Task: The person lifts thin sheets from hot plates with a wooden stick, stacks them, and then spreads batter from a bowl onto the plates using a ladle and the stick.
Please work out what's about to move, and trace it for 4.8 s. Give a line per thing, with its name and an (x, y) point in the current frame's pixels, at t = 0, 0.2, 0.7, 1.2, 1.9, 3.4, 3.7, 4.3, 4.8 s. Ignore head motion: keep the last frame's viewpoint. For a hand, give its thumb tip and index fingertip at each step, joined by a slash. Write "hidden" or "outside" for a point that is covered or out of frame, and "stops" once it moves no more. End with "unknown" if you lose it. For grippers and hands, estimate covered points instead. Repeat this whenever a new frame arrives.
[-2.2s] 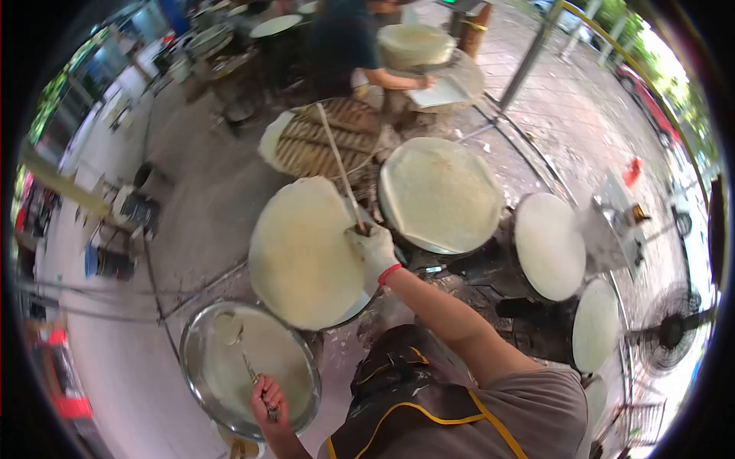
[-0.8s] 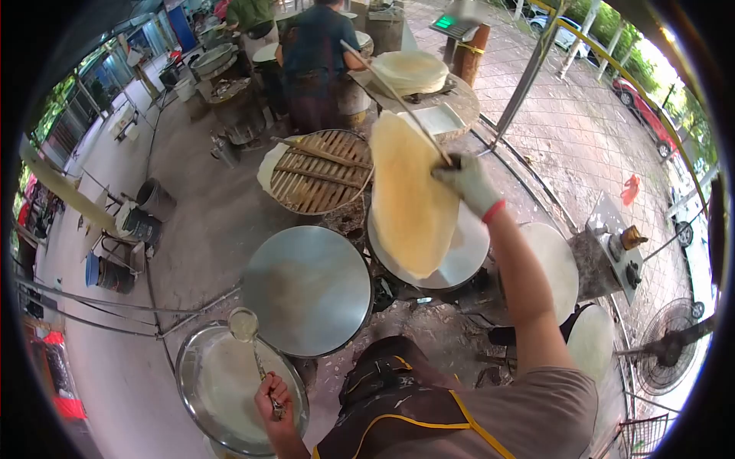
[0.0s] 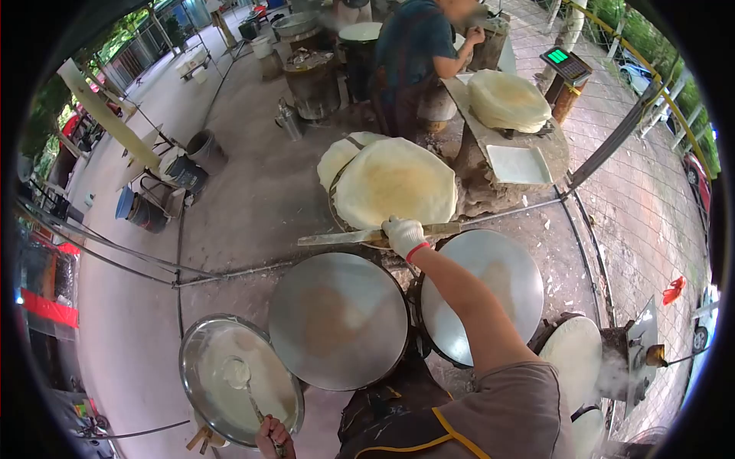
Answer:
metal ladle: (252, 402) (254, 399) (235, 420) (253, 401) (135, 404) (509, 292) (491, 275) (466, 273) (442, 289)
flat wooden stick: (373, 235) (365, 236) (297, 370) (257, 397) (176, 412) (524, 334) (512, 332) (513, 316) (504, 313)
left hand: (262, 418)/(265, 426) (266, 420)/(266, 428) (248, 436)/(253, 437) (270, 421)/(272, 423) (164, 431)/(164, 428) (487, 319)/(488, 309) (464, 306)/(465, 296) (416, 301)/(437, 280) (391, 320)/(411, 301)
right hand: (391, 231)/(389, 229) (380, 237)/(382, 232) (316, 389)/(315, 375) (266, 398)/(272, 402) (190, 422)/(191, 422) (519, 352)/(518, 346) (507, 342)/(508, 335) (508, 334)/(508, 329) (508, 327)/(502, 323)

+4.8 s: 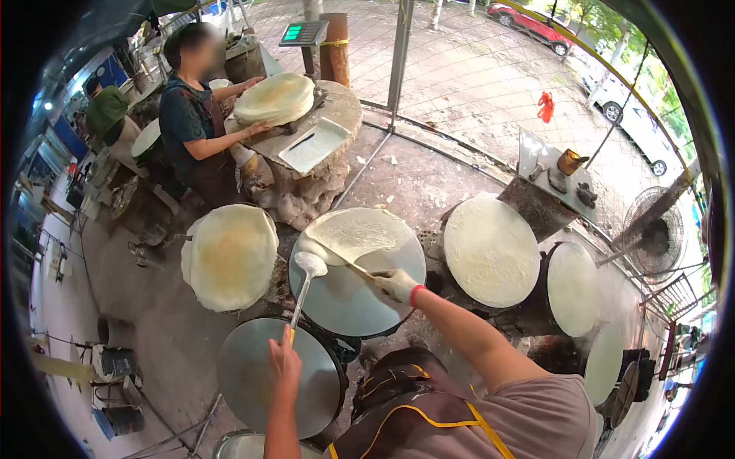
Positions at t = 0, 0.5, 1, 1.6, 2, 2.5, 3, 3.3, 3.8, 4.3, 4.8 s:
metal ladle: (301, 298) (300, 336) (295, 338) (366, 358) (373, 354) (334, 381) (257, 454) outside (318, 458) (399, 416) (386, 403)
flat wooden stick: (362, 272) (376, 250) (353, 273) (391, 260) (413, 255) (403, 350) (342, 352) (356, 350) (414, 334) (427, 317) (419, 280)
left hand: (289, 352)/(286, 327) (314, 388)/(300, 373) (338, 373)/(336, 373) (395, 400)/(382, 395) (397, 396)/(383, 390) (360, 425)/(351, 420) outside outside outside (437, 443)/(427, 435) (417, 435)/(410, 428)
right hand: (374, 279)/(372, 279) (388, 259)/(387, 257) (377, 268)/(375, 272) (406, 260)/(402, 264) (420, 260)/(417, 264) (406, 355)/(400, 350) (350, 371)/(354, 363) (365, 368)/(365, 361) (418, 347)/(415, 344) (438, 327)/(436, 324) (428, 293)/(423, 283)

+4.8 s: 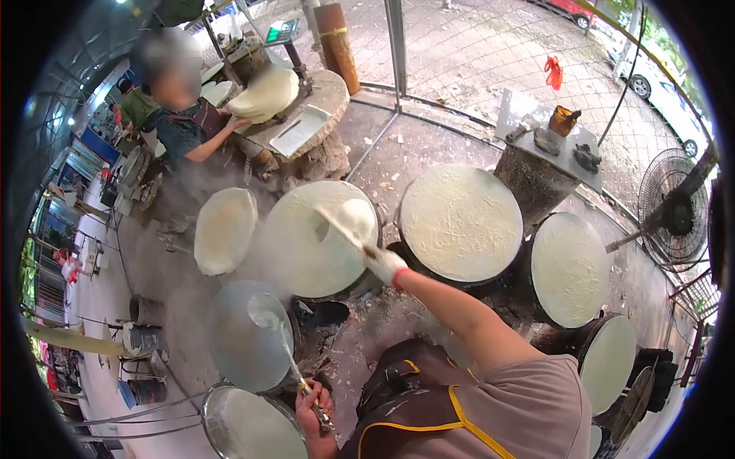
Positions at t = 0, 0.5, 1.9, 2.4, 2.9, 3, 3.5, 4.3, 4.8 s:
metal ladle: (287, 350) (291, 344) (285, 304) (222, 346) (234, 328) (225, 328) (208, 341) (209, 377) (208, 391)
flat wooden stick: (358, 244) (374, 239) (364, 258) (326, 295) (273, 323) (268, 329) (264, 337) (238, 338) (230, 344)
left hand: (312, 391)/(310, 383) (310, 375)/(309, 371) (306, 340)/(306, 336) (253, 377)/(254, 374) (247, 353)/(242, 350) (241, 356)/(235, 352) (220, 376)/(208, 363) (221, 413)/(209, 396) (235, 422)/(223, 415)
right hand: (365, 257)/(367, 248) (376, 252)/(377, 248) (373, 269)/(369, 262) (338, 307)/(334, 297) (285, 342)/(288, 330) (274, 341)/(278, 332) (253, 338)/(260, 333) (246, 346)/(249, 340) (244, 346)/(248, 344)

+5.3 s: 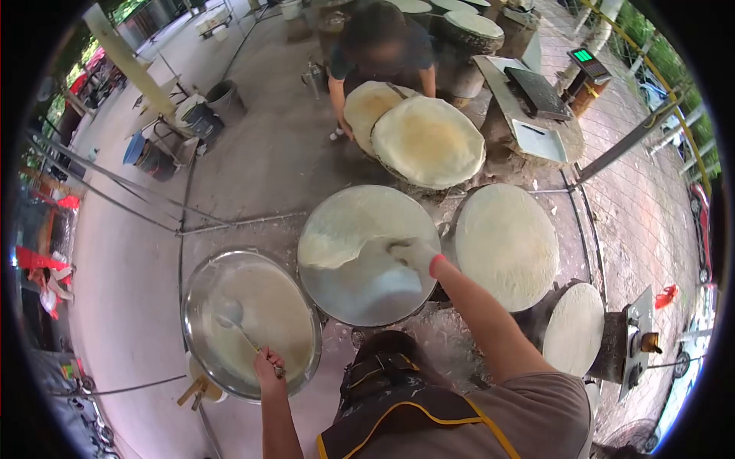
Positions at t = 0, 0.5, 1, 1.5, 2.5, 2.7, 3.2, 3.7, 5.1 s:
metal ladle: (247, 336) (283, 383) (294, 393) (256, 385) (232, 411) (245, 415) (294, 421) (295, 414) (371, 398)
flat wooden stick: (385, 246) (370, 264) (390, 286) (382, 345) (369, 338) (349, 343) (429, 318) (440, 276) (421, 292)
left hand: (261, 345)/(265, 350) (293, 391)/(294, 395) (306, 406)/(307, 407) (261, 407)/(266, 403) (238, 431)/(240, 430) (252, 433)/(257, 432) (300, 437)/(307, 435) (302, 432)/(304, 431) (380, 425)/(380, 426)
right hand: (392, 251)/(388, 250) (391, 264)/(395, 269) (418, 287)/(414, 288) (384, 360)/(381, 357) (359, 351)/(362, 346) (358, 362)/(359, 358) (431, 335)/(432, 329) (445, 296)/(449, 293) (431, 306)/(425, 301)

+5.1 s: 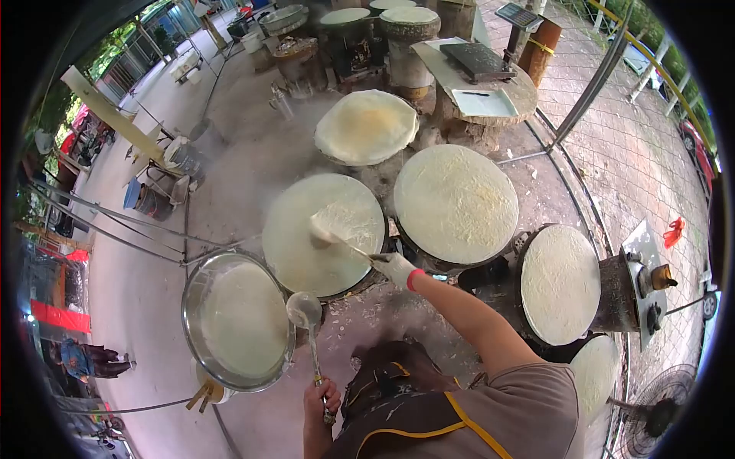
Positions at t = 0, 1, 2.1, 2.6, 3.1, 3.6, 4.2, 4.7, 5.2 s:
metal ladle: (314, 350) (271, 312) outside outside (518, 455) outside outside outside outside
flat wooden stick: (362, 252) (332, 304) outside outside outside outside hidden hidden outside
left hand: (325, 380)/(326, 381) (275, 342)/(274, 347) outside outside (506, 454)/(503, 454) outside outside outside outside
right hand: (372, 264)/(370, 262) (345, 315)/(344, 305) outside outside outside outside unknown

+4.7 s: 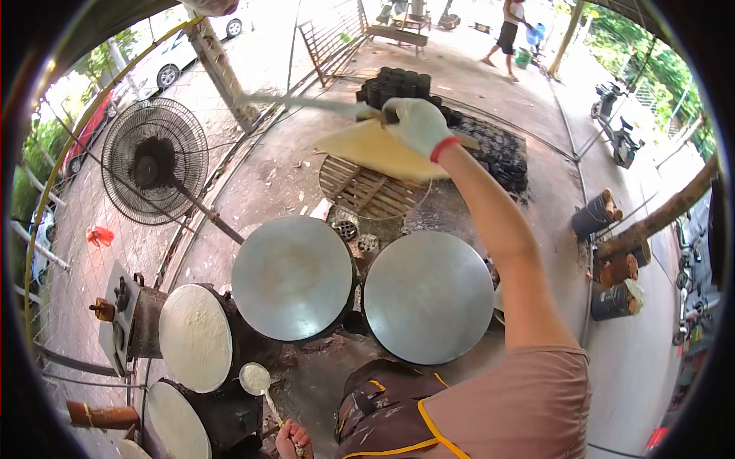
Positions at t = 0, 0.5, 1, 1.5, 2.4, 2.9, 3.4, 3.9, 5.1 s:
metal ladle: (271, 406) (273, 403) (280, 418) outside outside outside outside outside hidden
flat wooden stick: (350, 110) (354, 208) (279, 395) outside outside outside outside outside hidden
thin round batter sheet: (385, 151) (374, 174) (374, 174) (374, 174) (374, 174) (374, 174) (374, 174) hidden hidden
left hand: (279, 427)/(284, 439) (289, 419)/(294, 429) (298, 444)/(310, 449) outside outside outside outside outside unknown
right hand: (389, 123)/(389, 116) (370, 206)/(369, 205) (299, 387)/(292, 373) outside (313, 329)/(312, 329) (312, 331)/(311, 332) outside outside unknown

